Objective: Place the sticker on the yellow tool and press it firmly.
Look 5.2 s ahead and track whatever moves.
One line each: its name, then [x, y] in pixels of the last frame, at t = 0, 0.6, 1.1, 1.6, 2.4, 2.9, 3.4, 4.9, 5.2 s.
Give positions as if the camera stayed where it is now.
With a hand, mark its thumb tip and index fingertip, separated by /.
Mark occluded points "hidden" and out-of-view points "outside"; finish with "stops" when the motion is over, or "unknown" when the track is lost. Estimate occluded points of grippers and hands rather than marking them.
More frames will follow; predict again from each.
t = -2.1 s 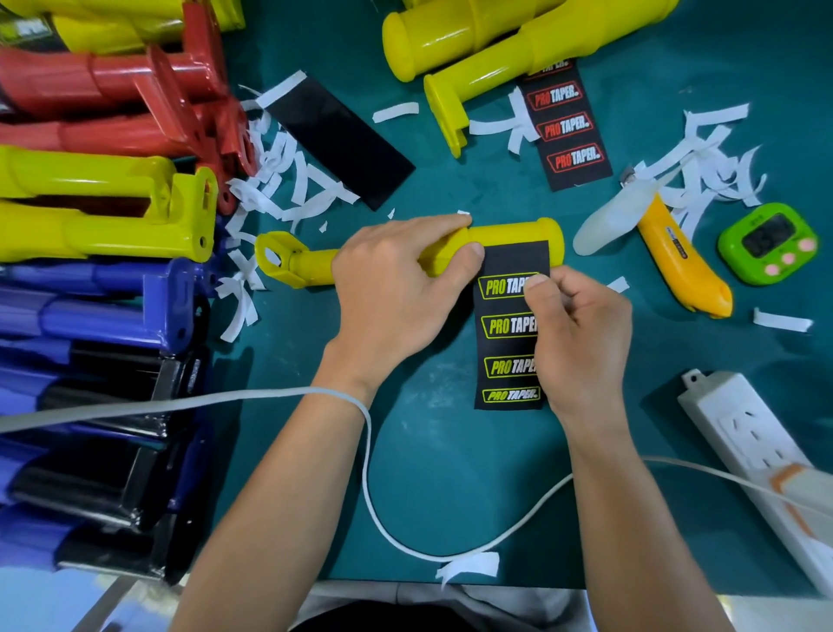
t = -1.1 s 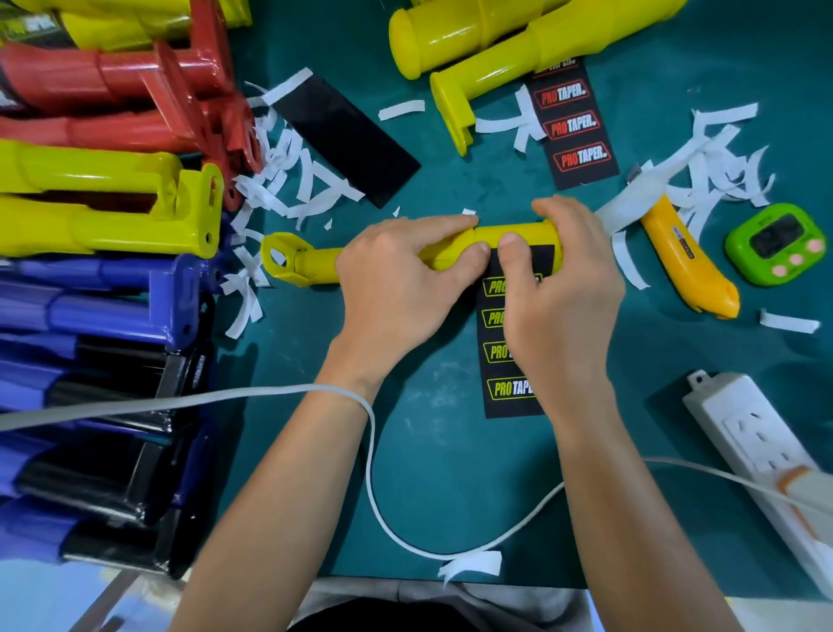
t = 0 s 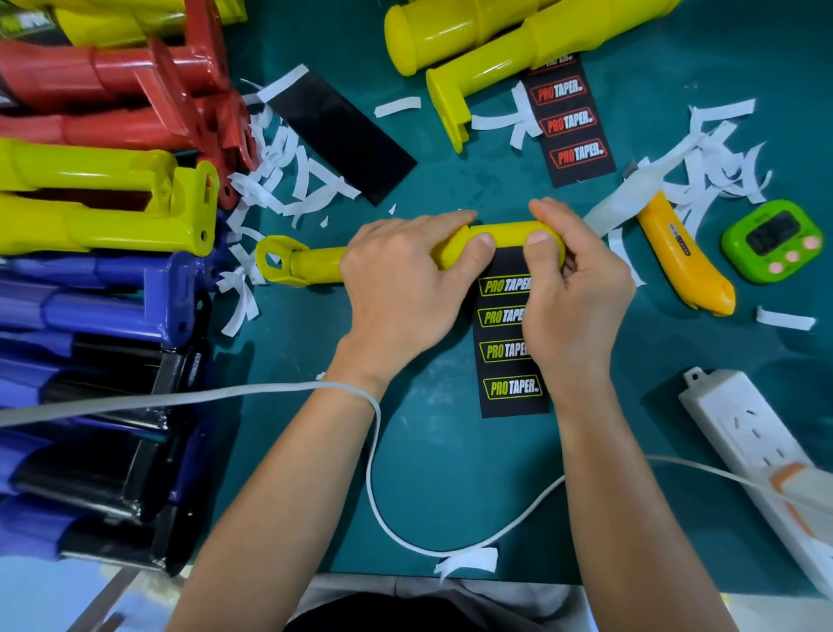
yellow plastic fork-tube tool: [414, 254] [413, 254] [415, 254] [418, 252] [418, 252] [419, 253] [418, 253] [408, 237] [426, 247]
black and yellow ProTaper sticker: [512, 331] [510, 332] [507, 332] [509, 331] [512, 333] [514, 332] [512, 334] [511, 270] [528, 261]
left hand: [483, 225]/[471, 212] [487, 225]/[473, 213] [469, 222]/[472, 211] [479, 225]/[475, 209] [471, 225]/[480, 210] [478, 224]/[480, 210] [472, 225]/[480, 213] [457, 262]/[431, 202] [473, 270]/[451, 225]
right hand: [540, 233]/[536, 205] [516, 233]/[530, 214] [556, 232]/[539, 211] [550, 232]/[539, 213] [541, 234]/[536, 217] [511, 232]/[531, 222] [551, 240]/[538, 219] [549, 298]/[555, 334] [578, 273]/[573, 307]

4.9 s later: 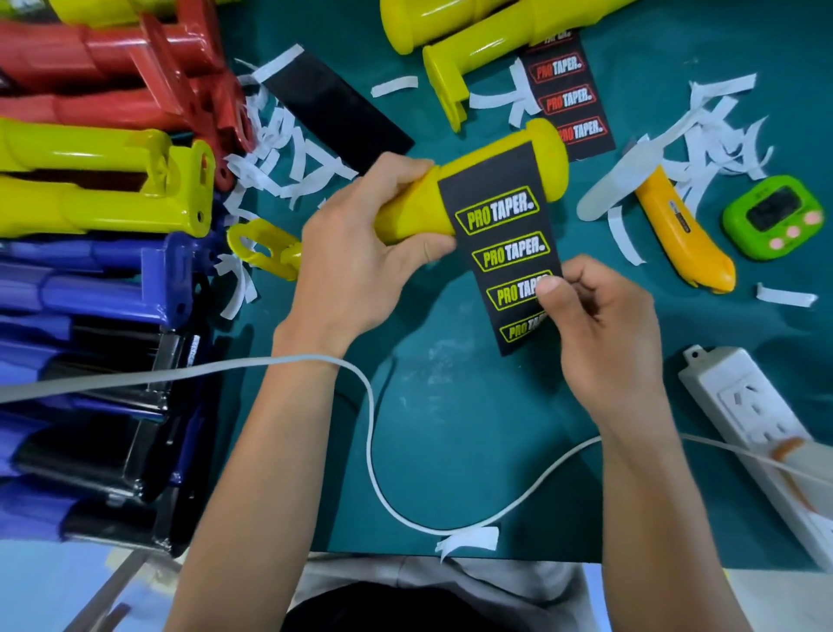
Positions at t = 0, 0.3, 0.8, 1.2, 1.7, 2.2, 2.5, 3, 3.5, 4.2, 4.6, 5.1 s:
yellow plastic fork-tube tool: [404, 215] [421, 224] [480, 276] [504, 260] [534, 239] [555, 306] [559, 301] [564, 290] [564, 294] [564, 293] [556, 274] [553, 273]
black and yellow ProTaper sticker: [508, 248] [524, 237] [558, 202] [516, 207] [471, 213] [430, 262] [439, 265] [448, 273] [449, 280] [453, 277] [453, 264] [450, 266]
left hand: [453, 240]/[426, 180] [469, 245]/[447, 201] [476, 229]/[498, 299] unknown
right hand: [545, 275]/[551, 312] [574, 248]/[569, 282] [622, 178]/[649, 219] unknown

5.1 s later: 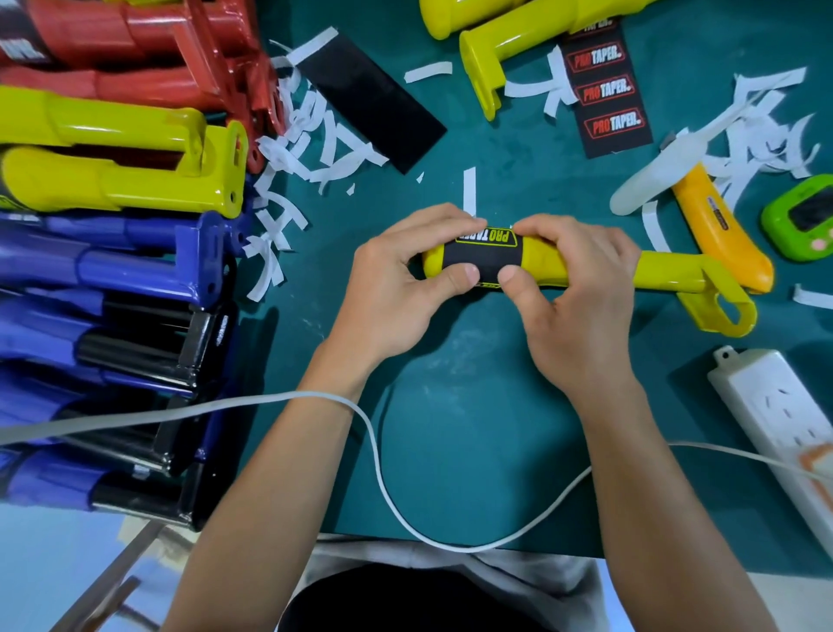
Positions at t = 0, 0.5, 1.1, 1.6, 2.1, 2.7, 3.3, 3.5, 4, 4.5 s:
black and yellow ProTaper sticker: [482, 255] [481, 255] [480, 250] [480, 250] [479, 250] [483, 245] [480, 239] [485, 238] [485, 248] [486, 241]
left hand: [472, 271]/[478, 226] [466, 266]/[479, 227] [460, 258]/[470, 211] [446, 244]/[465, 207] [471, 286]/[473, 217] [472, 287]/[471, 218] [471, 283]/[476, 217] stops
right hand: [511, 262]/[522, 233] [515, 257]/[519, 232] [520, 249]/[519, 226] [522, 245]/[518, 224] [529, 232]/[514, 225] [465, 246]/[512, 226] [440, 245]/[493, 225] [448, 243]/[495, 228] [510, 245]/[491, 208] [472, 244]/[499, 221]

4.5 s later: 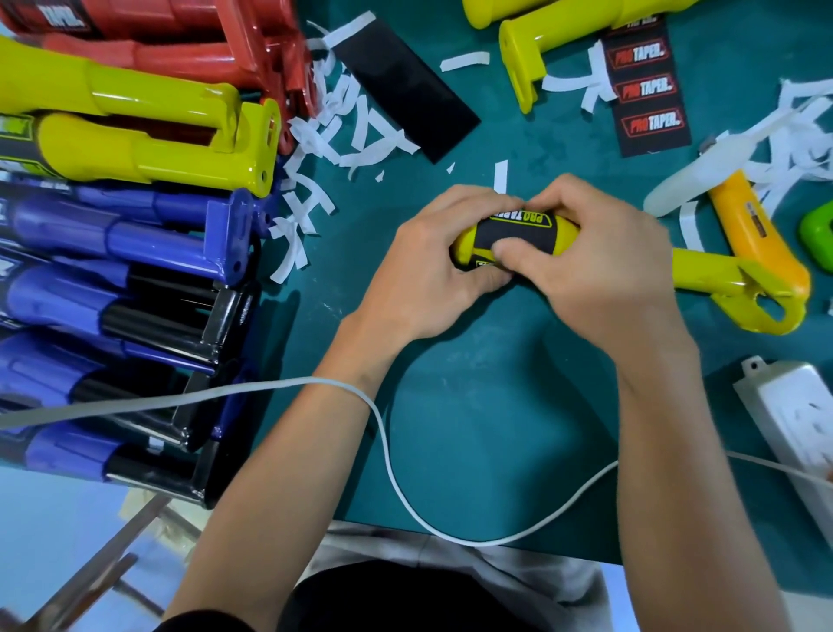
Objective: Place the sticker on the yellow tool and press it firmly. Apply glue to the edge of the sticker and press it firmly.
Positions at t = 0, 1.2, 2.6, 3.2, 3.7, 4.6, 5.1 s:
translucent glue bottle: [699, 175] [699, 175] [651, 178] [670, 183] [708, 179] [681, 134] [637, 138]
left hand: [498, 276]/[508, 208] [506, 277]/[510, 202] [508, 269]/[499, 207] [511, 254]/[502, 199] [510, 257]/[501, 200] [508, 263]/[500, 203] unknown
right hand: [503, 236]/[529, 214] [691, 199]/[734, 126] [624, 192]/[643, 151] [669, 184]/[649, 168] [694, 180]/[668, 179] [631, 182]/[628, 204] unknown

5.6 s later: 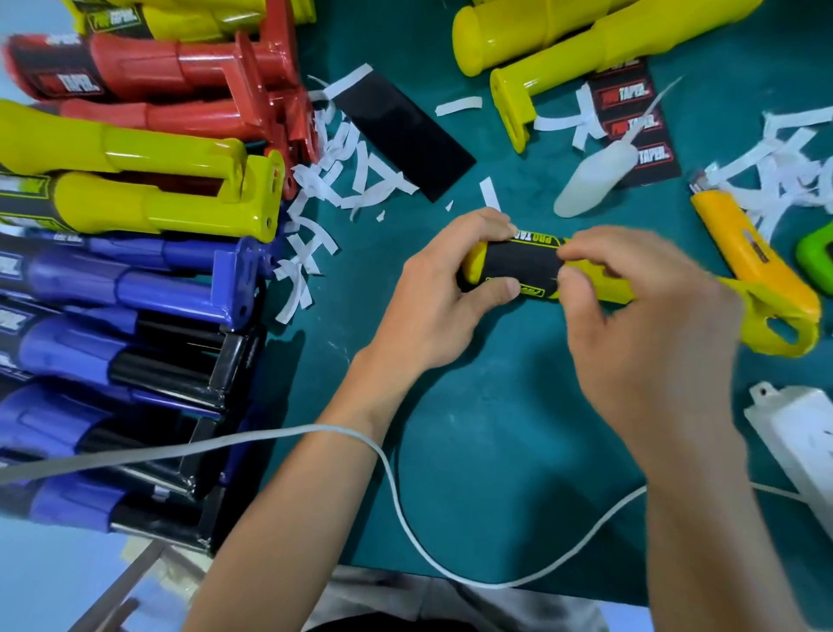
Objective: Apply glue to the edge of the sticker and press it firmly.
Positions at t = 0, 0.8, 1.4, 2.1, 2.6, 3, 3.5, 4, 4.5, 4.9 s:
translucent glue bottle: [596, 180] [596, 180] [596, 180] [598, 188] [650, 225] [649, 233] [698, 222] [713, 222] [664, 229] [630, 237]

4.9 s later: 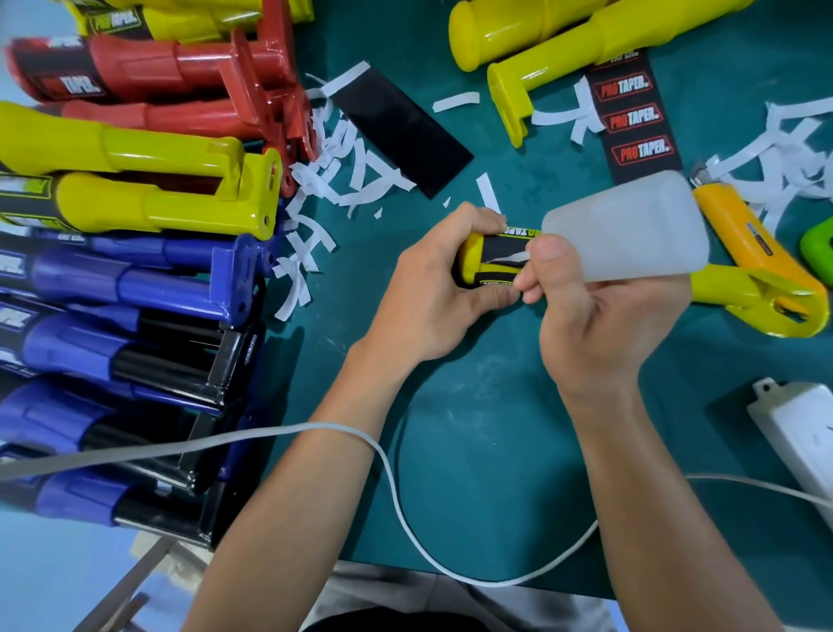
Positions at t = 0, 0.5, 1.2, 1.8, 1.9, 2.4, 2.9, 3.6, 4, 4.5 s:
translucent glue bottle: [622, 229] [629, 238] [622, 238] [635, 240] [637, 240] [637, 240] [641, 242] [653, 241] [658, 237] [670, 237]
right hand: [555, 221]/[533, 267] [562, 226]/[539, 264] [556, 229]/[535, 267] [569, 229]/[543, 274] [570, 229]/[544, 276] [573, 230]/[557, 260] [575, 233]/[564, 259] [585, 229]/[572, 260] [592, 229]/[576, 257] [602, 226]/[585, 258]

